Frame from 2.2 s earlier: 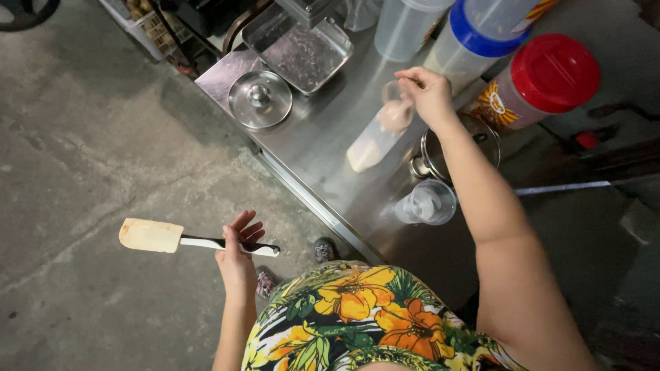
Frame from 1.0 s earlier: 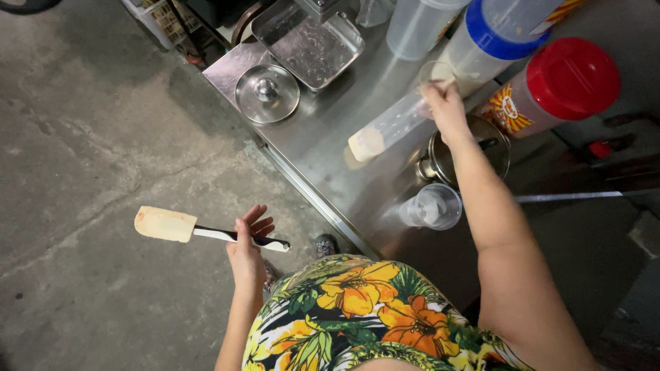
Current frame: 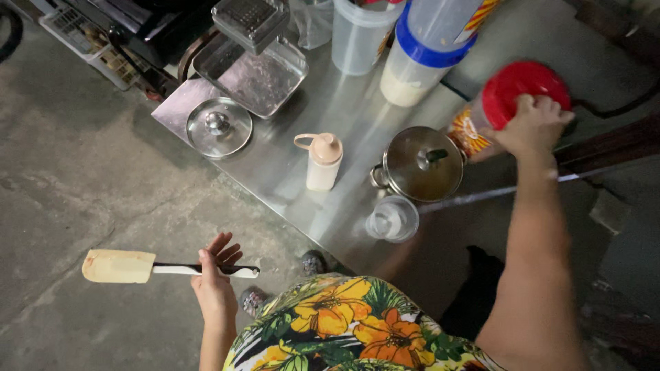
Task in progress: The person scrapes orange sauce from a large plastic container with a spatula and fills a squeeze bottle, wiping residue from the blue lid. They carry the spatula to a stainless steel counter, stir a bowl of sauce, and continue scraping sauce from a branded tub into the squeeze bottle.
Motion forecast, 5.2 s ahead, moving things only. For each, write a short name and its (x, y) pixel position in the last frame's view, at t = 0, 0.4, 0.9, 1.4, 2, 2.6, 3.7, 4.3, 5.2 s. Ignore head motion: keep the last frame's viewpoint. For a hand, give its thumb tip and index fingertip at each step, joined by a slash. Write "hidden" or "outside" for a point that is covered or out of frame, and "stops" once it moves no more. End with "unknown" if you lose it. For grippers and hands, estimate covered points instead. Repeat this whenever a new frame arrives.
cream spatula with black-and-white handle: (158, 268) (159, 256) (134, 285) outside outside outside outside outside outside
clear branded tub of orange sauce: (485, 124) (511, 193) (482, 281) (223, 357) outside outside outside outside outside
red round lid: (526, 97) (567, 177) (545, 257) (254, 292) outside outside outside outside outside
left hand: (200, 250)/(221, 236) (203, 245)/(224, 233) (178, 279)/(204, 261) outside outside outside outside outside outside
right hand: (478, 131)/(523, 97) (514, 201)/(563, 179) (501, 296)/(543, 280) (275, 330)/(265, 303) outside outside outside outside outside

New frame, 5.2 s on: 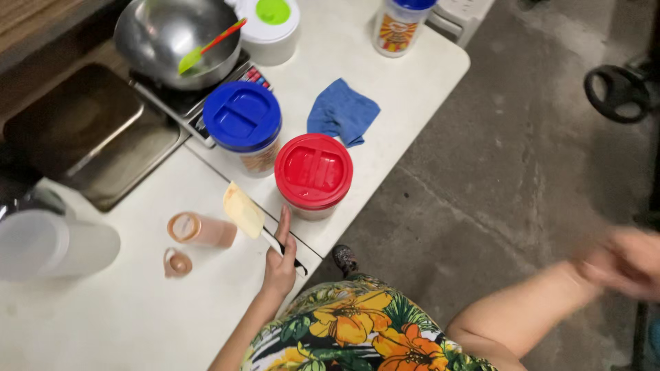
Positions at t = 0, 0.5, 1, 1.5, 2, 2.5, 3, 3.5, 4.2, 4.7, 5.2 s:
cream spatula with black-and-white handle: (264, 233) (239, 253) (243, 243) (245, 257) (244, 242) (243, 272) (246, 272) (355, 122) (340, 147) (322, 179) (324, 194)
clear branded tub of orange sauce: (312, 204) (325, 183) (325, 183) (325, 183) (325, 183) (325, 183) (325, 183) (325, 183) (327, 173) (321, 196) (316, 199)
red round lid: (313, 171) (313, 171) (312, 171) (359, 131) (515, 198) (392, 123) (374, 119) stops
left hand: (292, 237)/(286, 210) (275, 246)/(266, 215) (282, 234)/(271, 204) (282, 240)/(267, 211) (283, 229)/(272, 202) (283, 251)/(268, 222) (290, 250)/(277, 220) (368, 175)/(348, 139) (318, 197)/(311, 200) (313, 214)/(307, 216) (313, 214)/(308, 216)
right hand: (654, 228)/outside (297, 170)/(317, 154) (320, 173)/(304, 162) (378, 134)/(357, 124) (526, 170)/(520, 160) (394, 101)/(377, 97) (374, 149)/(371, 150) (367, 187)/(354, 174) (389, 122)/(371, 120) (332, 172)/(331, 166) (336, 179)/(339, 175)

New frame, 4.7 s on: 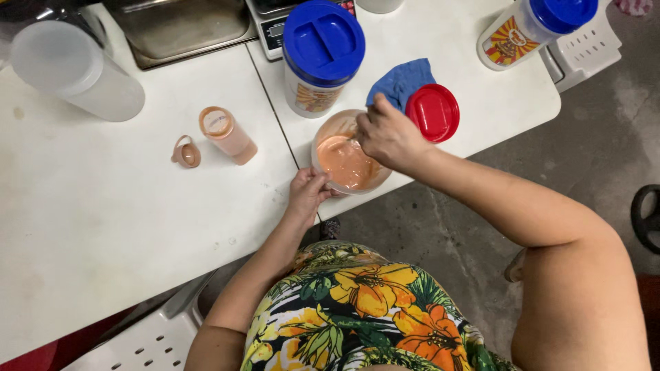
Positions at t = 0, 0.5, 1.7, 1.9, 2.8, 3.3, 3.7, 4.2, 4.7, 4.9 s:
cream spatula with black-and-white handle: (359, 138) (352, 155) (355, 165) (360, 129) (399, 125) (366, 157) (262, 148) (161, 178) (168, 190) (148, 190)
clear branded tub of orange sauce: (350, 154) (341, 154) (341, 150) (345, 147) (365, 136) (331, 172) (217, 192) (136, 200) (132, 218) (117, 221)
left hand: (331, 168)/(324, 167) (332, 167)/(325, 168) (337, 174)/(327, 172) (340, 176)/(329, 173) (341, 168)/(327, 169) (305, 205)/(290, 205) (186, 233)/(155, 234) (115, 225)/(99, 227) (120, 223)/(111, 223) (97, 228)/(96, 233)
right hand: (373, 136)/(374, 130) (371, 147)/(376, 144) (376, 151)/(379, 155) (387, 125)/(383, 127) (441, 128)/(436, 122) (407, 146)/(406, 139) (311, 127)/(306, 118) (196, 160)/(193, 147) (196, 173)/(185, 151) (175, 174)/(171, 157)

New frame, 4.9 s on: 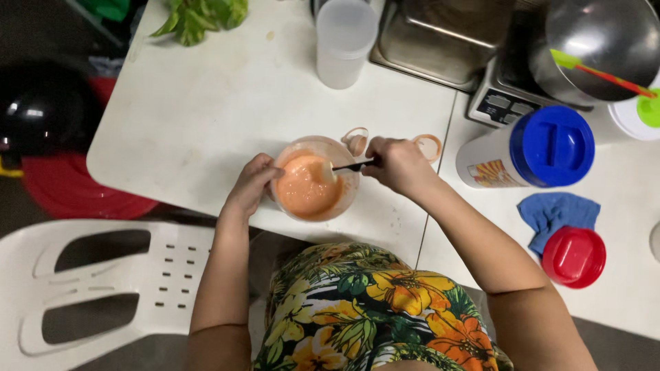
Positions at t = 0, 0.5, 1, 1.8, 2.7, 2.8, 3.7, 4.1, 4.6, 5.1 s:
cream spatula with black-and-white handle: (340, 168) (320, 153) (299, 182) (325, 159) (464, 96) (465, 101) (476, 145) (477, 146) (473, 149) (467, 160)
clear branded tub of orange sauce: (315, 179) (309, 177) (303, 205) (307, 188) (387, 78) (374, 82) (368, 74) stops
left hand: (283, 166)/(277, 167) (257, 188)/(277, 194) (272, 221)/(300, 211) (234, 206)/(256, 170) (306, 72)/(327, 41) (308, 73)/(331, 41) (309, 70)/(331, 44) (307, 69)/(327, 43) stops
right hand: (368, 172)/(375, 158) (319, 127)/(317, 117) (282, 157)/(283, 153) (323, 141)/(319, 129) (500, 100)/(491, 86) (511, 114)/(499, 107) (505, 185)/(508, 170) (506, 186)/(507, 172) (499, 190)/(501, 175) (493, 199)/(494, 186)

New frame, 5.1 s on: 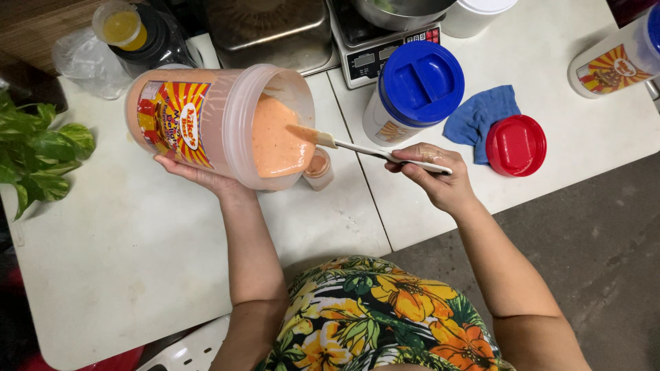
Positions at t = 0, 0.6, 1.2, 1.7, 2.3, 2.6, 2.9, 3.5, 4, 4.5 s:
cream spatula with black-and-white handle: (357, 147) (350, 118) (354, 146) (360, 148) (348, 135) (357, 155) (359, 147) (344, 135) (360, 154) (341, 113)
left hand: (155, 163)/(163, 122) (154, 162)/(163, 121) (152, 160)/(161, 118) (152, 163)/(161, 119) (149, 159)/(159, 118) (149, 160)/(159, 118) (150, 159)/(159, 116) (147, 158)/(156, 115) (149, 157)/(155, 112) (146, 155)/(155, 109)
right hand: (402, 168)/(395, 155) (405, 142)/(398, 130) (400, 167)/(393, 155) (410, 168)/(403, 155) (397, 156)/(390, 144) (404, 174)/(396, 163) (411, 169)/(404, 157) (394, 154)/(387, 143) (410, 175)/(401, 163) (389, 132)/(381, 121)

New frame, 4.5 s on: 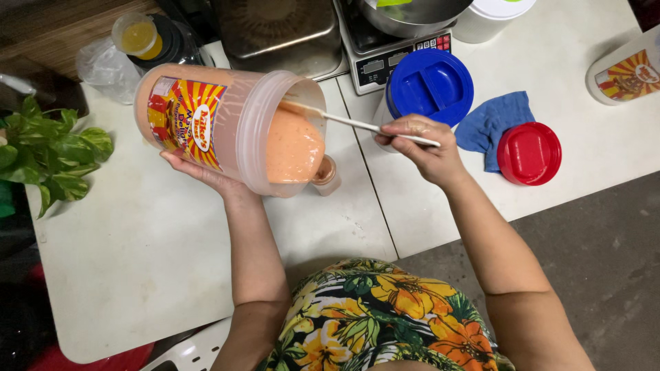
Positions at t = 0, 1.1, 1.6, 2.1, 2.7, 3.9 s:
cream spatula with black-and-white handle: (346, 122) (349, 112) (351, 144) (353, 123) (347, 139) (353, 150)
right hand: (393, 141)/(385, 130) (398, 135)/(390, 125) (400, 163)/(392, 154) (407, 146)/(400, 136) (397, 158)/(390, 149) (401, 171)/(395, 160)

